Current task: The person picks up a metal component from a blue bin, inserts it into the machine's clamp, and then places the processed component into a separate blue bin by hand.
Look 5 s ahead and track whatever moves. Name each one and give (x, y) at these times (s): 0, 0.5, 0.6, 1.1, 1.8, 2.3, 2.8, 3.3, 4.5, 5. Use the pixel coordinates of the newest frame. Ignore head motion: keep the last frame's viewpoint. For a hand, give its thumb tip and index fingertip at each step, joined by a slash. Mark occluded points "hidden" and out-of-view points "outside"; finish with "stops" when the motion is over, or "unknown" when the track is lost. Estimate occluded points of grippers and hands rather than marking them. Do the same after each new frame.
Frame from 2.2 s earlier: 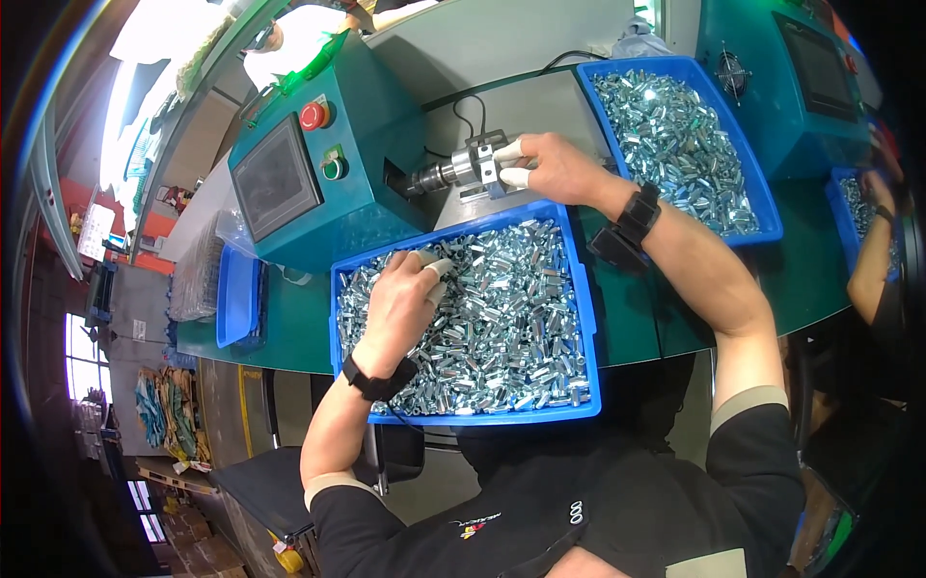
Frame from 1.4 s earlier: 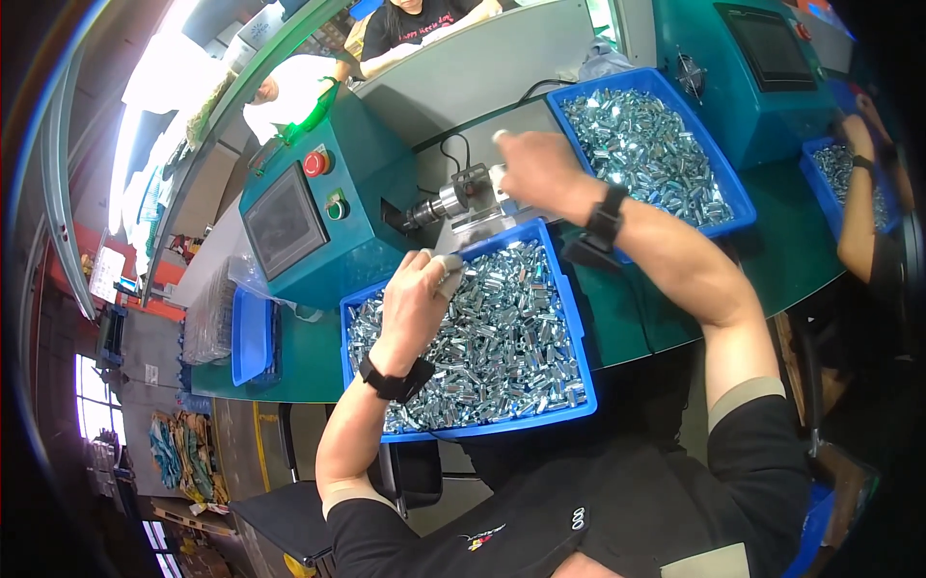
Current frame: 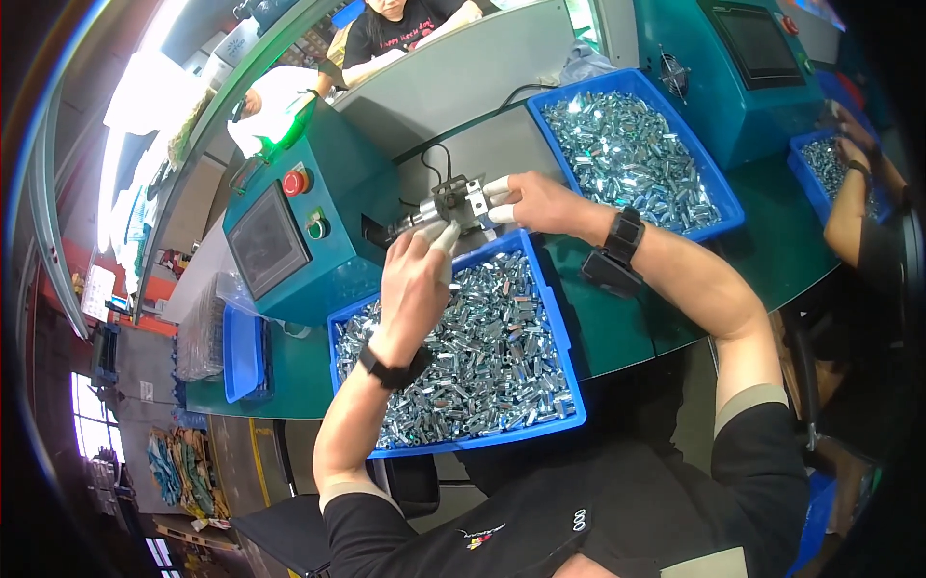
sliding metal clamp block: (479, 204) (464, 209) (461, 209) (460, 211) (475, 205) (480, 204) (485, 202) (485, 202) (482, 204) (464, 209)
small silver metal component: hidden hidden hidden hidden hidden hidden (398, 335) (457, 196) hidden hidden
left hand: (445, 257)/(455, 228) (400, 345)/(401, 322) (398, 349)/(398, 327) (397, 353)/(396, 333) (405, 341)/(405, 325) (416, 335)/(406, 325) (414, 340)/(407, 327) (466, 200)/(466, 189) (460, 214)/(470, 197) (419, 329)/(422, 310)
right hand: (489, 216)/(479, 198) (478, 219)/(467, 205) (472, 219)/(461, 208) (475, 218)/(460, 208) (476, 199)/(475, 197) (466, 194)/(477, 175) (600, 149)/(609, 136) (507, 157)/(508, 142) (494, 206)/(490, 194) (478, 210)/(468, 207)

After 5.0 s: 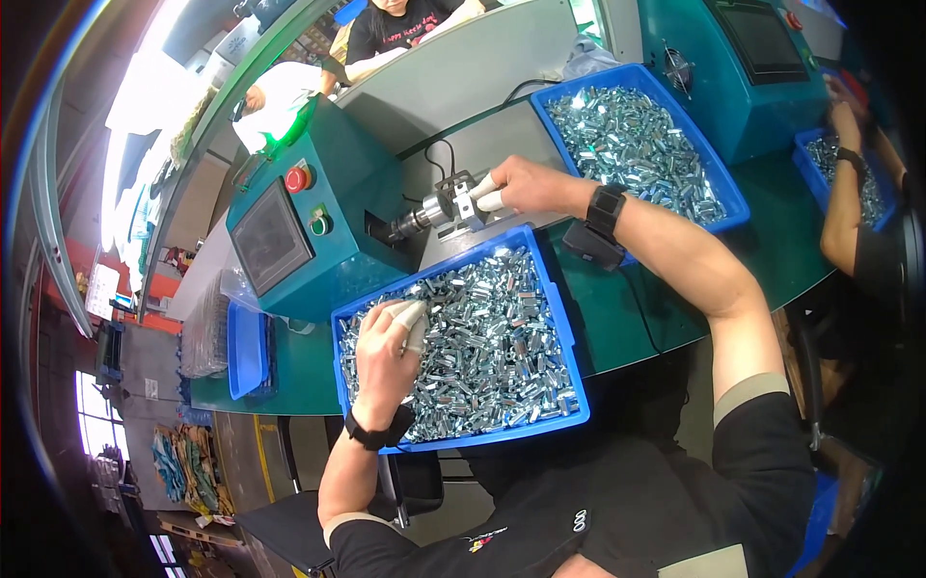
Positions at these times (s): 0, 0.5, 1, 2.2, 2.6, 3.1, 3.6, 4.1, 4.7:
sliding metal clamp block: (467, 205) (464, 207) (460, 208) (490, 201) (490, 201) (490, 201) (490, 201) (487, 198) (467, 204)
small silver metal component: hidden hidden hidden hidden (426, 296) (469, 186) (466, 186) hidden hidden
left hand: (423, 325)/(426, 306) (405, 345)/(403, 332) (407, 342)/(406, 327) (404, 318)/(401, 307) (433, 305)/(432, 295) (476, 196)/(471, 185) (465, 196)/(467, 184) (467, 202)/(474, 194) (425, 310)/(427, 284)
right hand: (482, 206)/(472, 203) (476, 205)/(465, 203) (476, 213)/(463, 206) (474, 174)/(492, 167) (487, 178)/(499, 165) (584, 162)/(587, 140) (548, 193)/(549, 177) (499, 209)/(505, 196) (486, 208)/(477, 197)

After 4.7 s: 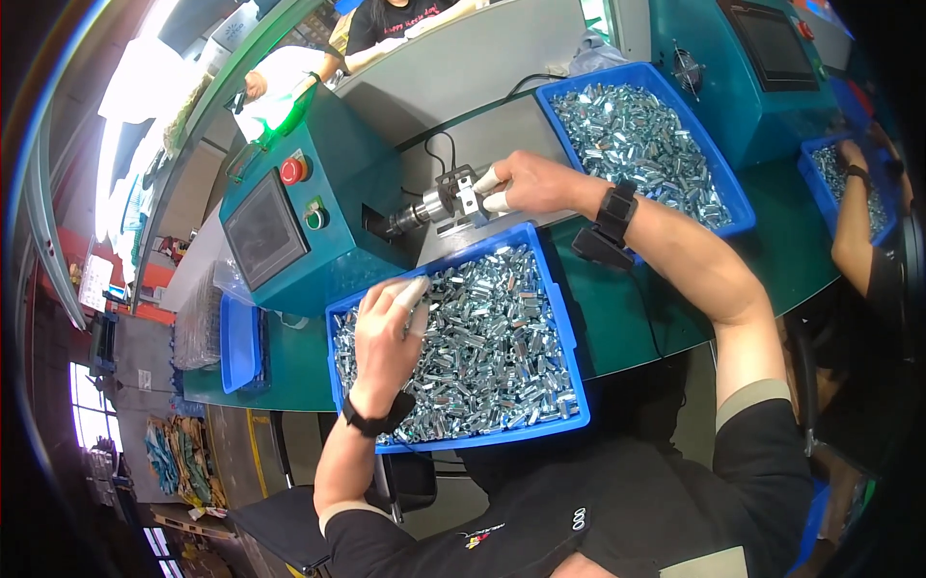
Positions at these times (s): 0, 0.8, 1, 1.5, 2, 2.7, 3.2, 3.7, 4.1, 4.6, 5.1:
sliding metal clamp block: (469, 199) (462, 205) (463, 205) (502, 192) (495, 199) (495, 199) (495, 199) (495, 199) (494, 194) (485, 196) (465, 202)
small silver metal component: hidden hidden hidden hidden hidden (443, 292) (471, 176) (474, 181) hidden hidden hidden
left hand: (424, 307)/(427, 281) (440, 405)/(434, 389) (446, 405)/(439, 390) (447, 404)/(442, 391) (442, 394)/(440, 381) (443, 302)/(445, 289) (469, 189)/(471, 180) (469, 191)/(470, 185) (471, 192)/(477, 189) (438, 265)/(448, 243) (411, 334)/(414, 316)
right hand: (489, 204)/(480, 192) (491, 217)/(470, 198) (496, 217)/(473, 198) (500, 172)/(504, 162) (484, 179)/(491, 151) (611, 154)/(617, 123) (522, 152)/(523, 131) (513, 175)/(509, 161) (508, 193)/(501, 177) (502, 190)/(491, 189) (484, 196)/(475, 203)

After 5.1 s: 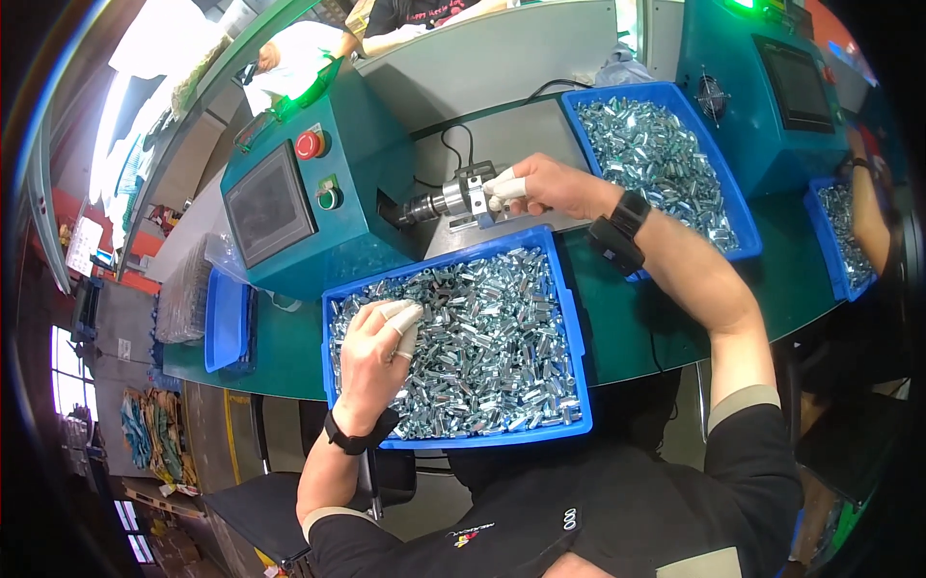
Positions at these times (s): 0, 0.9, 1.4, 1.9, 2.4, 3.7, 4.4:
sliding metal clamp block: (479, 199) (477, 200) (506, 192) (506, 192) (506, 192) (497, 195) (475, 199)
small silver metal component: hidden hidden hidden (452, 315) (470, 223) hidden hidden
left hand: (414, 330)/(420, 311) (449, 333)/(456, 313) (460, 326)/(458, 318) (454, 324)/(454, 311) (457, 234)/(466, 219) (447, 262)/(468, 230) (449, 333)/(460, 309)
right hand: (498, 195)/(488, 201) (496, 202)/(481, 193) (514, 157)/(517, 152) (481, 179)/(487, 170) (647, 177)/(657, 163) (512, 202)/(497, 195) (492, 201)/(479, 199)

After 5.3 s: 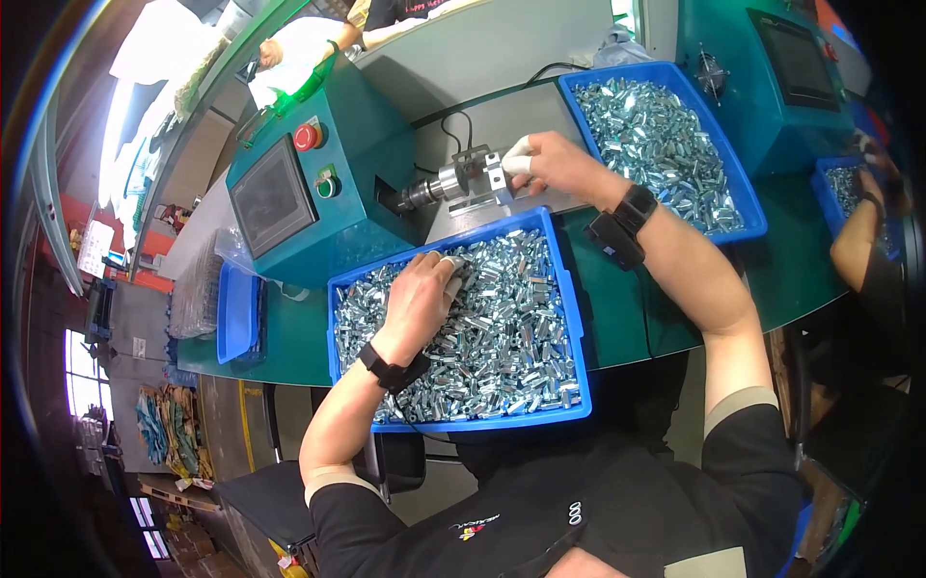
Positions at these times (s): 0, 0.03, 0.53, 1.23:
small silver metal component: hidden hidden (457, 268) (488, 161)
left hand: (453, 285)/(456, 265) (454, 283)/(457, 265) (456, 279)/(457, 264) (483, 170)/(489, 156)
right hand: (504, 170)/(498, 171) (508, 165)/(506, 168) (486, 160)/(490, 150) (619, 171)/(629, 152)

